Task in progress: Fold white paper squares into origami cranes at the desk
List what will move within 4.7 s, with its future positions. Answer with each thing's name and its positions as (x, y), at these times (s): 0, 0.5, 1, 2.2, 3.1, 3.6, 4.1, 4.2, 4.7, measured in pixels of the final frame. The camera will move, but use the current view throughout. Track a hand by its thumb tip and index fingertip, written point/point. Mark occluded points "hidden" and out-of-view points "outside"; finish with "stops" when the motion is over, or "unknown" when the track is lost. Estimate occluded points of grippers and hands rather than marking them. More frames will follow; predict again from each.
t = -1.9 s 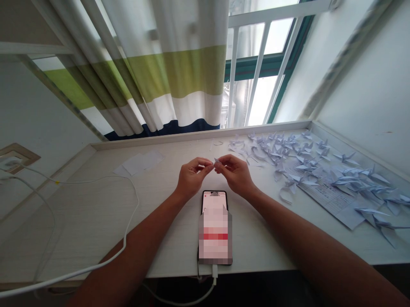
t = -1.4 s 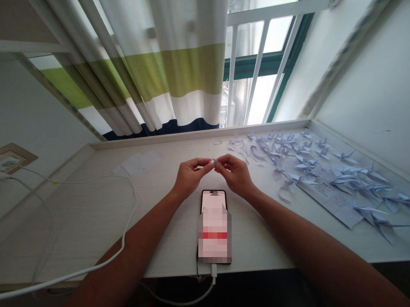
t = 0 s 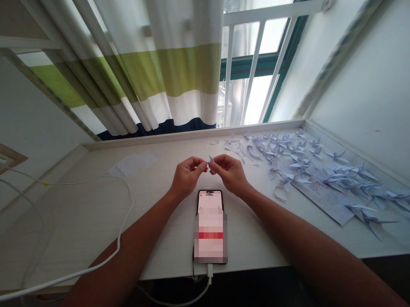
small white origami crane: (210, 161) (210, 161) (209, 163) (210, 171) (212, 170) (210, 166) (209, 168) (209, 168) (238, 142)
left hand: (208, 163)/(207, 165) (204, 159)/(206, 160) (206, 162)/(206, 166) (209, 168)/(209, 170) (210, 170)/(210, 172) (207, 166)/(207, 169) (208, 166)/(207, 169) (209, 166)/(208, 169) (238, 140)/(237, 144)
right hand: (209, 164)/(212, 164) (210, 164)/(212, 163) (208, 166)/(210, 166) (210, 165)/(212, 169) (210, 163)/(213, 170) (219, 154)/(215, 162) (210, 166)/(212, 169) (211, 165)/(212, 168) (240, 140)/(240, 143)

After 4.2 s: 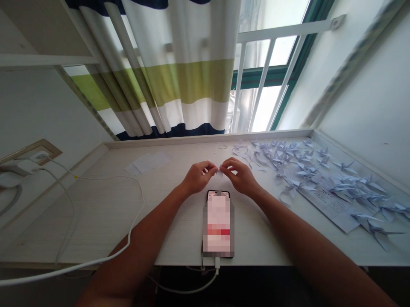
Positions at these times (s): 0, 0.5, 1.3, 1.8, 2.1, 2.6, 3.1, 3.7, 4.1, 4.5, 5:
small white origami crane: (218, 171) (247, 148) (301, 159) hidden hidden hidden hidden hidden hidden hidden hidden
white paper square: (146, 163) (146, 163) (146, 163) (146, 163) (146, 163) (140, 161) (203, 154) (224, 162) (222, 162) (224, 165) (224, 166)
left hand: (218, 169)/(217, 171) (246, 146)/(245, 150) (299, 160)/(298, 162) (209, 147)/(210, 145) (149, 168)/(148, 160) (133, 157)/(140, 158) (183, 144)/(186, 146) (217, 162)/(214, 164) (215, 162)/(212, 163) (220, 166)/(214, 169) (218, 166)/(214, 169)
right hand: (221, 168)/(221, 171) (248, 147)/(248, 149) (304, 164)/(301, 164) (261, 150)/(259, 151) (179, 165)/(175, 162) (151, 159)/(145, 148) (217, 148)/(212, 149) (231, 159)/(233, 159) (229, 163)/(230, 163) stops

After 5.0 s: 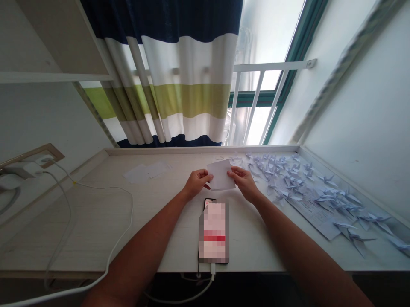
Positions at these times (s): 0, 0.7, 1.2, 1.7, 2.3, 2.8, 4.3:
left hand: (215, 175)/(211, 178) (214, 173)/(212, 178) (208, 166)/(208, 167) (214, 170)/(213, 174) (214, 173)/(213, 171) (218, 175)/(215, 175) (218, 174)/(214, 180)
right hand: (227, 171)/(226, 170) (230, 169)/(232, 167) (231, 168)/(232, 167) (226, 173)/(227, 171) (227, 173)/(221, 175) (220, 182)/(218, 181) (223, 178)/(224, 184)

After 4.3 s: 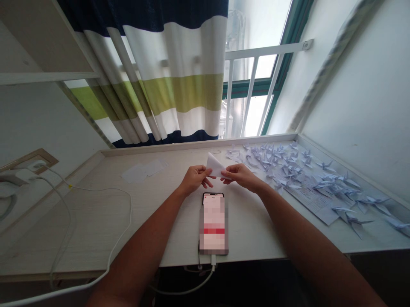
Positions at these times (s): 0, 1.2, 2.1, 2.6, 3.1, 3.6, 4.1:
white paper square: (215, 166) (213, 167) (214, 167) (214, 168) (212, 165) (219, 173) (221, 174)
left hand: (215, 168)/(212, 174) (213, 169)/(212, 169) (214, 170)/(213, 170) (216, 172)/(214, 172) (213, 168)/(212, 168) (219, 176)/(217, 176) (221, 178)/(219, 178)
right hand: (220, 172)/(221, 177) (223, 169)/(222, 176) (226, 165)/(225, 174) (223, 172)/(222, 176) (224, 175)/(227, 182) (223, 173)/(223, 179) (223, 170)/(221, 174)

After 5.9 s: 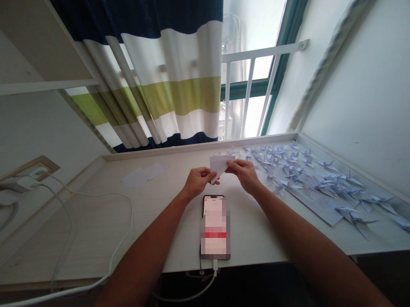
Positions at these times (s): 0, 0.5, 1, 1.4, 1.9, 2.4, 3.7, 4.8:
white paper square: (219, 165) (220, 165) (221, 164) (218, 164) (219, 163) (214, 173) (217, 178) (217, 178)
left hand: (220, 173)/(217, 175) (219, 174)/(218, 177) (221, 176)/(219, 177) (221, 176)/(220, 180) (219, 175)/(219, 180) (210, 171)/(213, 168) (213, 187)/(220, 183) (213, 187)/(220, 182)
right hand: (227, 161)/(228, 167) (233, 156)/(229, 162) (222, 168)/(223, 174) (217, 173)/(218, 179) (229, 158)/(228, 164) (221, 171)/(218, 160) (230, 167)/(228, 168) (222, 179)/(221, 182)

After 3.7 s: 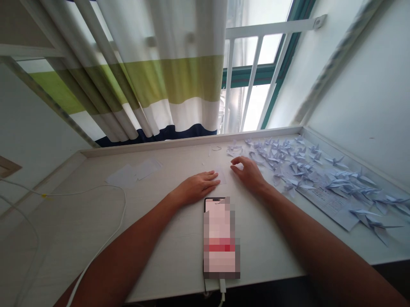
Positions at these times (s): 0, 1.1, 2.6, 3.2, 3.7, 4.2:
white paper square: (219, 177) (218, 177) (218, 177) (213, 177) (209, 176) (208, 177)
right hand: (232, 164)/(230, 164) (224, 178)/(222, 181) (223, 177)/(219, 177) (215, 175)/(212, 166) (211, 179)/(210, 167) (209, 184)/(208, 170)

